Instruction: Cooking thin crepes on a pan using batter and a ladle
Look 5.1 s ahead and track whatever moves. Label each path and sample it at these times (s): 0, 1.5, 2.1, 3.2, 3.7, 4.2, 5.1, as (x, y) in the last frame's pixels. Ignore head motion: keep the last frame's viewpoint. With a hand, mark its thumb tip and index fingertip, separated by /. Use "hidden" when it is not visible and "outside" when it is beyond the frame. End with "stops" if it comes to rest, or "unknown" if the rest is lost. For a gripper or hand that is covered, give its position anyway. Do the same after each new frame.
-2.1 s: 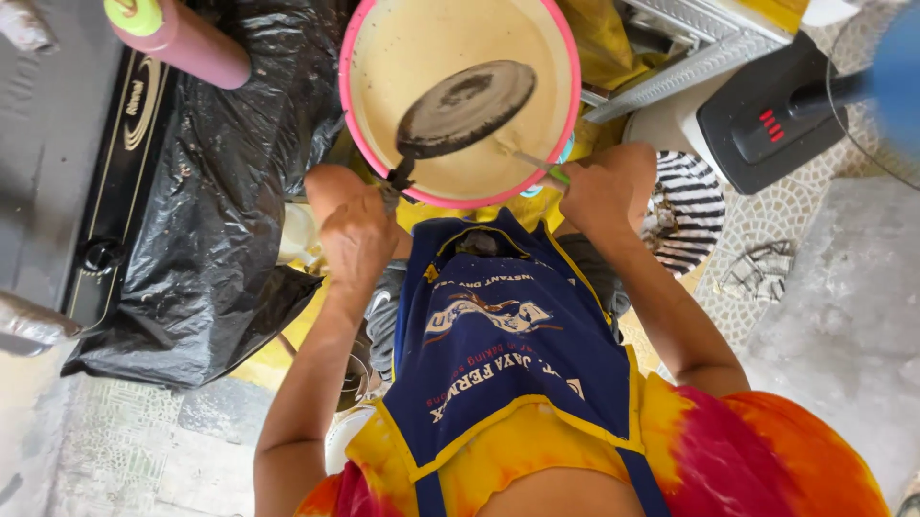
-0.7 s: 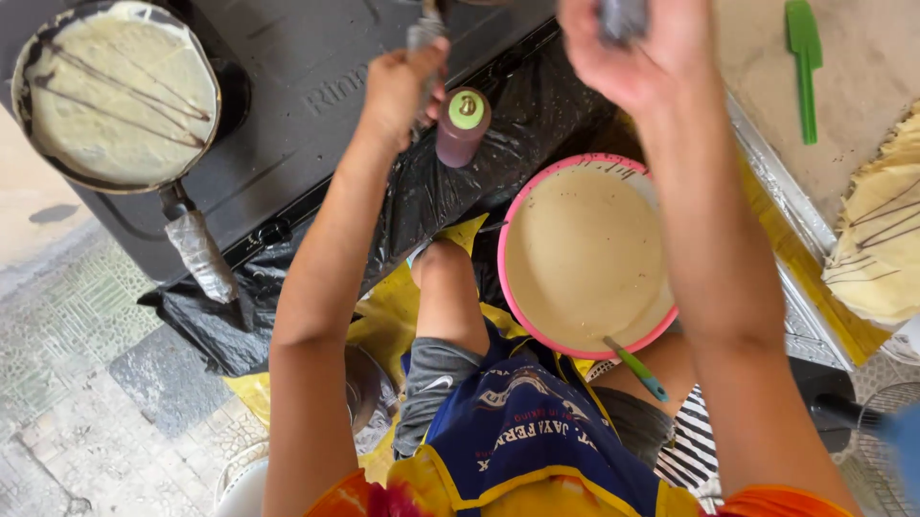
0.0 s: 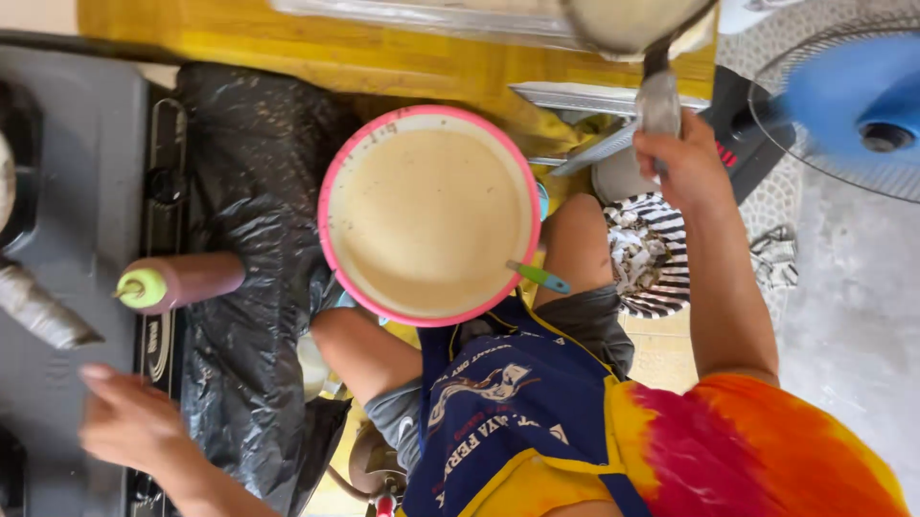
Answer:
black crepe pan with wrapped handle: (637, 14) (51, 502) (361, 304) (226, 352) (176, 348) (431, 120) (708, 255)
squeeze bottle of chocolate sauce with green cap: (184, 280) (184, 280) (446, 307) (319, 211) (259, 233) (204, 254) (204, 254)
green plastic spatula: (127, 162) (127, 162) hidden hidden hidden hidden (801, 292)
left hand: (93, 370)/(149, 383) (290, 510)/(280, 509) (401, 395)/(406, 410) (349, 466)/(354, 462) (330, 452)/(326, 437) (444, 256)/(440, 275) (652, 303)/(630, 313)
right hand: (639, 139)/(646, 127) (234, 321)/(219, 247) (431, 340)/(427, 275) (298, 207)/(306, 175) (267, 138)/(258, 109) unknown

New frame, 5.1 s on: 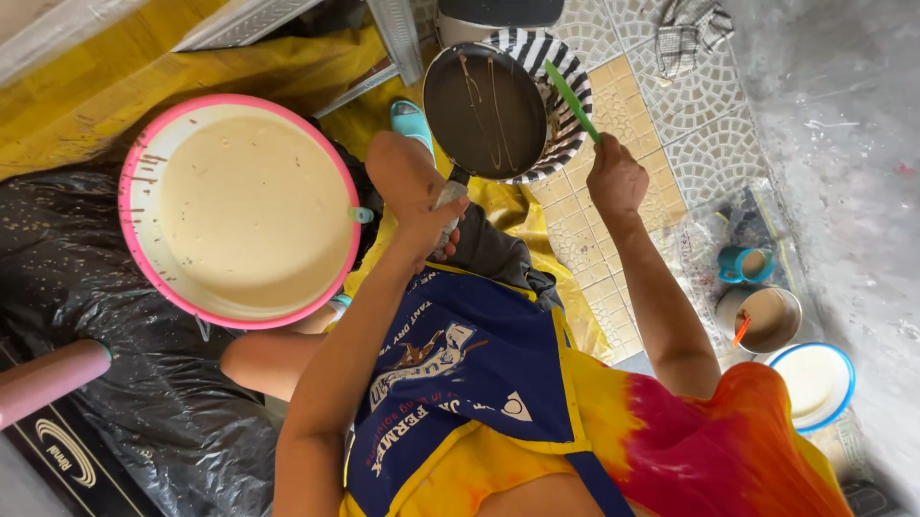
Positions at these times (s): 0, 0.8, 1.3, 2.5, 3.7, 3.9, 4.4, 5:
black crepe pan with wrapped handle: (486, 112) (223, 139) (156, 349) (153, 302) (177, 251) (208, 263) (179, 255) (157, 275)
ladle with green handle: (361, 215) (361, 215) (361, 215) (226, 213) (184, 253) (212, 218) (232, 186) (223, 174)
green plastic spatula: (571, 101) (379, 69) hidden hidden hidden hidden hidden hidden
left hand: (465, 195)/(459, 215) (302, 322)/(322, 303) (271, 405)/(285, 407) (209, 361)/(232, 374) (223, 320)/(263, 313) (246, 324)/(270, 330) (258, 355)/(274, 363) (244, 368)/(252, 376)
right hand: (591, 145)/(594, 137) (389, 87)/(378, 63) unknown

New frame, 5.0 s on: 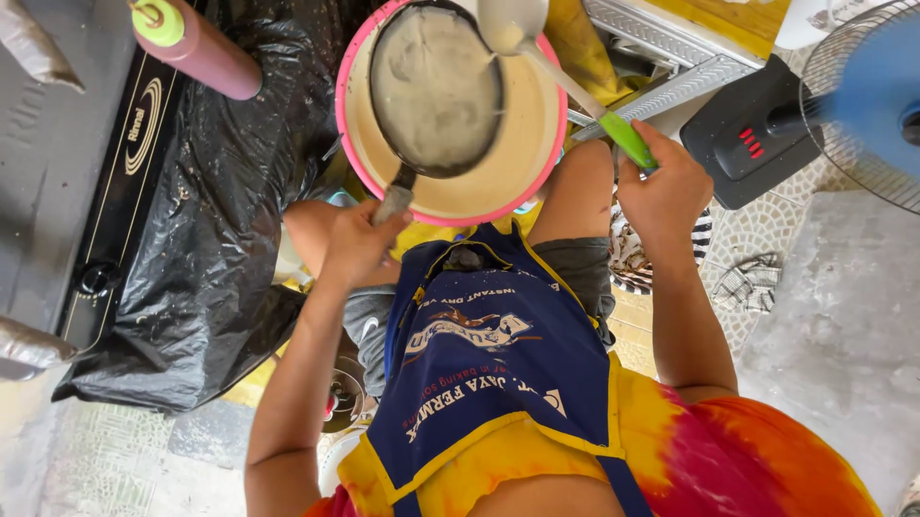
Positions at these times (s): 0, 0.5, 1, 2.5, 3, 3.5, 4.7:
black crepe pan with wrapped handle: (437, 89) (450, 139) (431, 127) outside hidden hidden outside
black crepe pan with wrapped handle: (29, 345) (29, 345) (29, 345) outside outside outside (266, 181)
ladle with green handle: (568, 83) (529, 177) (513, 207) (537, 206) stops
squeeze bottle of chocolate sauce with green cap: (198, 50) (198, 50) (198, 50) (198, 50) (198, 50) (198, 50) (354, 84)
left hand: (406, 215)/(393, 225) (352, 230)/(358, 215) (389, 219)/(378, 210) outside/(21, 304) unknown
right hand: (630, 158)/(632, 125) (575, 201)/(574, 189) (528, 223)/(523, 203) (506, 140)/(448, 122) (739, 42)/outside (760, 8)/outside (332, 77)/(335, 33)

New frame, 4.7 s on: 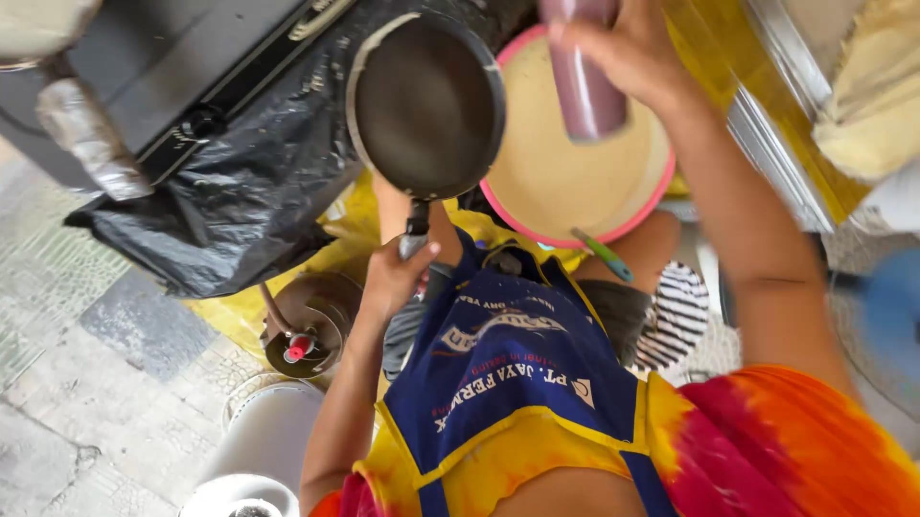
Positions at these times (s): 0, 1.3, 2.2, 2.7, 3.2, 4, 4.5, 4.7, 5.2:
black crepe pan with wrapped handle: (425, 106) (263, 112) (531, 124) (537, 98) (556, 78) (619, 95) (621, 155) (618, 142) (660, 141)
ladle with green handle: (601, 254) (601, 254) (629, 208) (684, 183) (665, 126) (659, 155) (682, 153) (728, 161) (684, 154)
squeeze bottle of chocolate sauce with green cap: (585, 69) outside (465, 7) stops
left hand: (437, 243)/(424, 261) (377, 292)/(368, 295) (486, 224)/(463, 233) (474, 186)/(442, 181) (513, 153)/(493, 182) (564, 175)/(553, 203) (563, 234)/(541, 241) (552, 245)/(538, 251) (576, 259)/(561, 262)
right hand: (558, 50)/(576, 14) (443, 18)/outside (652, 221)/(647, 222) (751, 232)/(748, 199) (729, 211)/(736, 171) (717, 240)/(726, 206) (708, 238)/(728, 210) (750, 255)/(771, 228) (721, 252)/(744, 220)

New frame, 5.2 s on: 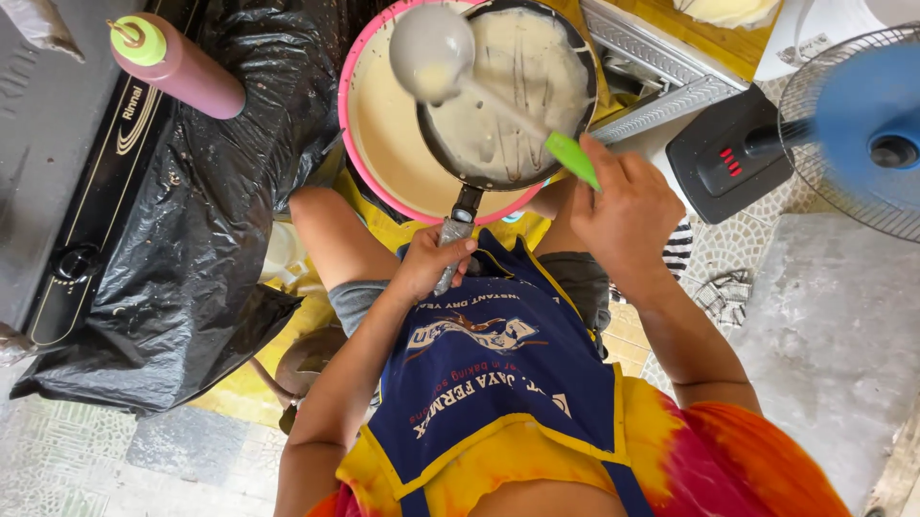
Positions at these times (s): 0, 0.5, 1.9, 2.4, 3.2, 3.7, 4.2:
black crepe pan with wrapped handle: (506, 96) (414, 93) (416, 90) (480, 78) (476, 64) (525, 70) (563, 50)
ladle with green handle: (503, 106) (548, 114) hidden (544, 216) stops
brown gas cylinder with red regulator: (308, 373) (308, 373) (308, 373) (316, 388) (331, 403) (325, 376) (317, 361)
left hand: (477, 240)/(468, 248) (402, 211)/(377, 219) (417, 236)/(416, 245) (361, 389)/(349, 397) (356, 395)/(339, 389) (342, 318)/(340, 309) (334, 286)/(335, 281)
right hand: (590, 179)/(586, 142) (606, 169)/(608, 145) (457, 204)/(435, 193) (514, 194)/(503, 180) (516, 185)/(502, 172) (553, 192)/(540, 177) (575, 183)/(562, 166)

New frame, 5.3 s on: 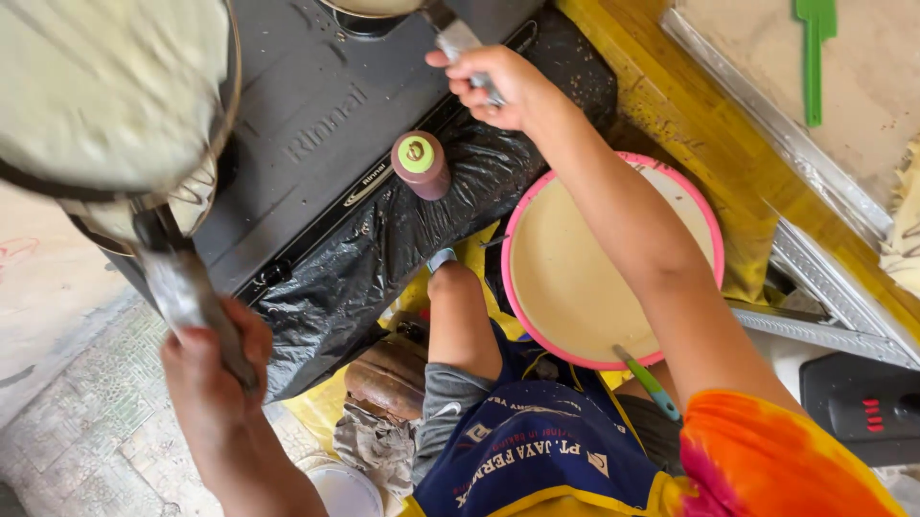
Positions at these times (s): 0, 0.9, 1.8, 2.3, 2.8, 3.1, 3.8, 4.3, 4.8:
black crepe pan with wrapped handle: (93, 72) (801, 207) (887, 252) (194, 229) (463, 230) (623, 286) (630, 281) (387, 228) (286, 240)
black crepe pan with wrapped handle: (377, 6) (493, 70) (493, 70) hidden hidden hidden hidden hidden hidden
squeeze bottle of chocolate sauce with green cap: (421, 165) (421, 165) (421, 165) (421, 165) (573, 257) (691, 339) (741, 387) (516, 210) hidden
left hand: (192, 311)/(249, 316) (708, 380)/(667, 380) (699, 377)/(676, 333) (386, 417)/(374, 407) (443, 388)/(438, 409) (547, 401)/(535, 415) (548, 394)/(535, 408) (387, 418)/(393, 420) (379, 449)/(387, 429)
right hand: (456, 79)/(432, 66) (750, 348)/(766, 337) (865, 311)/(893, 322) (451, 239)/(482, 203) (535, 264)/(561, 214) (652, 355)/(688, 318) (682, 384)/(723, 364) (492, 198)/(509, 169) (532, 308)/(547, 256)

